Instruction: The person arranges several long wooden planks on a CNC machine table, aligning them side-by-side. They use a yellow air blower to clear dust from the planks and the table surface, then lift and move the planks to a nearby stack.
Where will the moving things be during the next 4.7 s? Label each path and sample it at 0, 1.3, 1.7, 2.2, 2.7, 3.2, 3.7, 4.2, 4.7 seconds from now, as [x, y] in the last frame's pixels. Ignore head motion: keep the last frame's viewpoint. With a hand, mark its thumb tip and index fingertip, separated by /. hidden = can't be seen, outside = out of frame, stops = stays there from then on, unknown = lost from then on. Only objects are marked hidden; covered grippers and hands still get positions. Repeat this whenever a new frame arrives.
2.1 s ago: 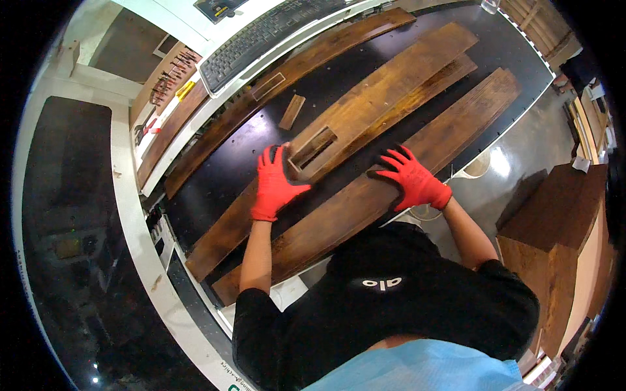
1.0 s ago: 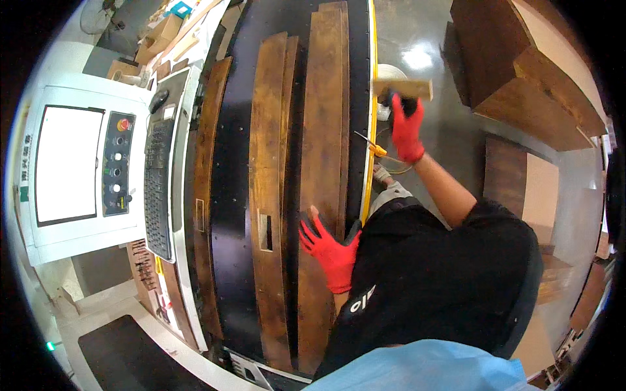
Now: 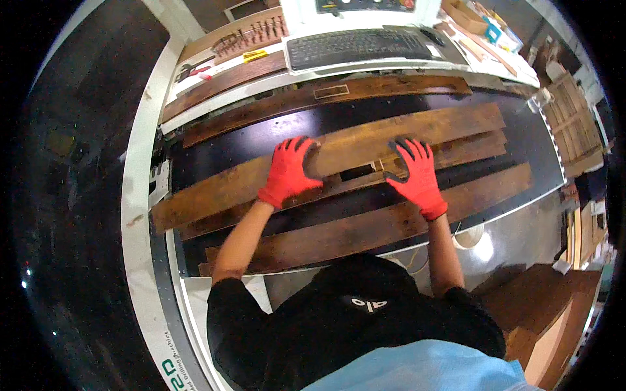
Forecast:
wooden plank with routed rectangle outline: [328, 93] [341, 102] [340, 129] [324, 122] [322, 126] [303, 105] [273, 109] [277, 109] [278, 99]
plain long wooden plank: [352, 147] [316, 134] [316, 134] hidden hidden hidden hidden hidden hidden
left hand: [319, 183]/[313, 143] [302, 126]/[294, 96] [291, 161]/[292, 125] [268, 142]/[247, 131] [255, 145]/[235, 164] [243, 125]/[224, 141] [213, 134]/[198, 147] [191, 143]/[180, 155] [195, 135]/[185, 147]
right hand: [388, 182]/[395, 149] [371, 213]/[383, 196] [369, 212]/[382, 194] [416, 151]/[425, 134] [465, 118]/[464, 96] [451, 106]/[453, 85] [429, 87]/[426, 80] [425, 80]/[425, 78] [382, 81]/[403, 86]

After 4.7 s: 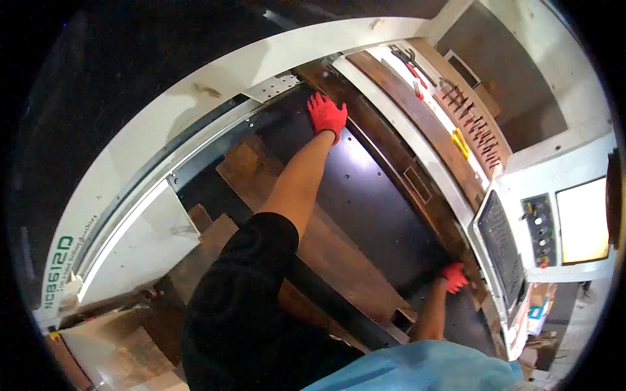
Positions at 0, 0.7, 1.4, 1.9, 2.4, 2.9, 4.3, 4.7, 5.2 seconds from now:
bundle of wooden planks with rectangular cut-outs: [337, 259] [337, 259] [337, 259] [337, 259] [337, 259] [337, 259] [373, 297] [370, 296] [379, 307]
wooden plank with routed rectangle outline: [416, 183] [401, 158] [408, 178] [410, 179] [413, 181] [390, 155] stops
left hand: [343, 103]/[322, 95] [354, 110]/[330, 93] [346, 129]/[319, 94] [343, 128]/[317, 93] [345, 128]/[318, 93] [339, 140]/[324, 109] [325, 262]/[369, 243] stops
right hand: [464, 266]/[466, 285] [439, 215]/[441, 234] [434, 219]/[439, 242] [432, 219]/[437, 243] [433, 218]/[440, 241] [428, 206]/[435, 229] [394, 320]/[418, 297] [393, 324]/[418, 296] [384, 323]/[410, 307]

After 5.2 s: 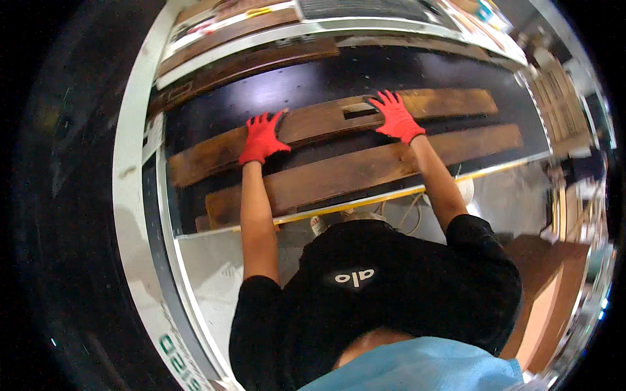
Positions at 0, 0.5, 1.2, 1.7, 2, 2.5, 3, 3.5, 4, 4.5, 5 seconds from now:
yellow air blow gun: hidden [449, 193] [481, 200] [438, 154] [456, 126] [509, 115] [463, 117] [336, 108] [322, 129] [454, 157] [511, 189]
bundle of wooden planks with rectangular cut-outs: [333, 119] [346, 121] [339, 113] [333, 116] [337, 120] [357, 114] [355, 119] [314, 125] [335, 117] [357, 123] [353, 117]
left hand: [287, 150]/[285, 110] [289, 141]/[280, 109] [358, 112]/[348, 92] [356, 113]/[349, 95] [360, 115]/[353, 98] [367, 114]/[360, 97] [370, 113]/[365, 97] [377, 115]/[371, 98] [384, 116]/[377, 103] [370, 115]/[364, 101] [365, 116]/[357, 97]
right hand: [377, 129]/[371, 99] [443, 187]/[457, 184] [491, 202]/[487, 195] [445, 161]/[439, 154] [452, 133]/[458, 129] [500, 116]/[502, 119] [462, 122]/[456, 111] [342, 120]/[337, 98] [332, 138]/[324, 113] [451, 167]/[446, 160] [501, 188]/[499, 187]

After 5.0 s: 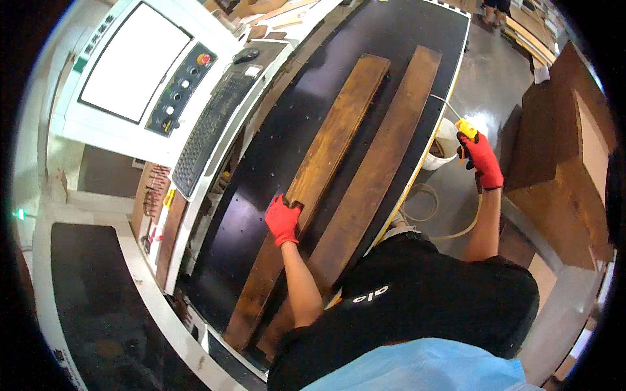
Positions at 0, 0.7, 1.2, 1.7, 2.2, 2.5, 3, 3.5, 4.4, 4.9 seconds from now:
yellow air blow gun: [467, 130] [429, 155] [429, 163] stops
bundle of wooden planks with rectangular cut-outs: [305, 191] [300, 197] [293, 191] [305, 179] [313, 166] [322, 149] [316, 165] [316, 162] [303, 165] [307, 158]
left hand: [300, 204]/[282, 196] [295, 207]/[281, 201] [287, 209]/[270, 197] [303, 222]/[269, 211] [301, 224]/[267, 217] [298, 226]/[264, 217] [300, 229]/[265, 222] [299, 230]/[266, 221] [293, 222]/[259, 212] [293, 222]/[260, 208]
right hand: [457, 139]/[457, 135] [425, 160]/[430, 148] [362, 143]/[363, 110] [320, 183]/[294, 164] [357, 66]/[358, 53] [373, 49]/[367, 50] [375, 45]/[365, 50] [374, 43]/[363, 48] [357, 40]/[347, 49] [363, 52]/[359, 47]

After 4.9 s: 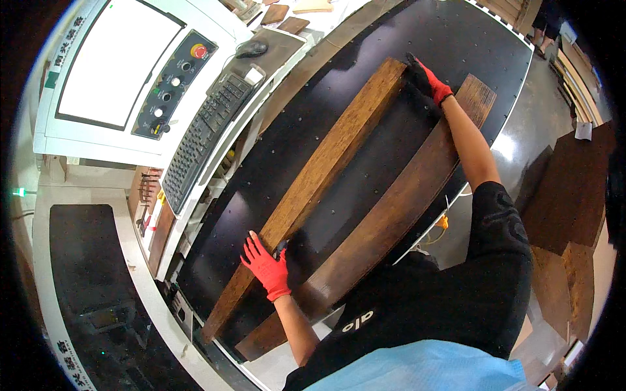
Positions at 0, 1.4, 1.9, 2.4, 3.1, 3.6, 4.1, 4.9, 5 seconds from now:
bundle of wooden planks with rectangular cut-outs: [308, 191] [290, 212] [263, 245] [291, 269] [454, 330] [491, 332] [529, 281] [606, 228] hidden
left hand: [283, 251]/[250, 234] [293, 241]/[257, 229] [247, 310]/[243, 301] [267, 284]/[252, 285] [373, 260]/[378, 244] [468, 255]/[468, 237] [550, 210]/[547, 196] unknown
right hand: [403, 63]/[400, 54] [406, 44]/[392, 50] [412, 9]/[403, 7] [569, 55]/[544, 36] [569, 316]/[568, 307] [546, 355]/[546, 349] [523, 361]/[520, 353] [475, 375]/[477, 374] [482, 369]/[477, 369]

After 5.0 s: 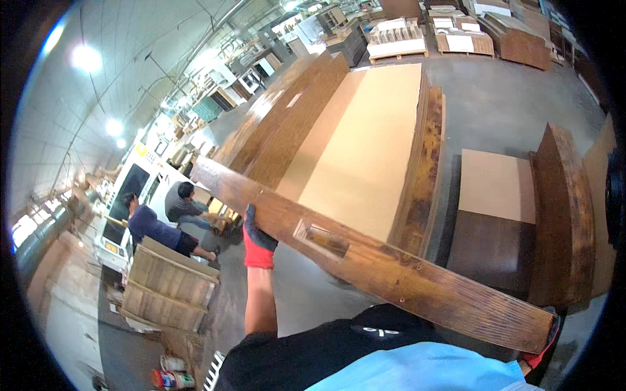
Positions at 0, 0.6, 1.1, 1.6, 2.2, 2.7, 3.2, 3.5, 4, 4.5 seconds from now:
bundle of wooden planks with rectangular cut-outs: [352, 256] [341, 175] [322, 143] [284, 140] [230, 171] [231, 159] [243, 146] [244, 148] [250, 150] [251, 153]
left hand: [252, 205]/[262, 196] [304, 118]/[315, 114] [321, 96]/[332, 96] [292, 148]/[319, 157] [221, 252]/[241, 248] [228, 241]/[239, 223] [245, 219]/[244, 205] [244, 210]/[243, 206] stops
right hand: [556, 332]/[558, 320] [488, 361]/[505, 351] [355, 366]/[388, 369] [269, 307]/[310, 299] [213, 271]/[237, 244] [226, 243]/[241, 219] [247, 216]/[258, 193] [251, 209]/[261, 187] [260, 206]/[268, 192] [260, 206]/[265, 196]

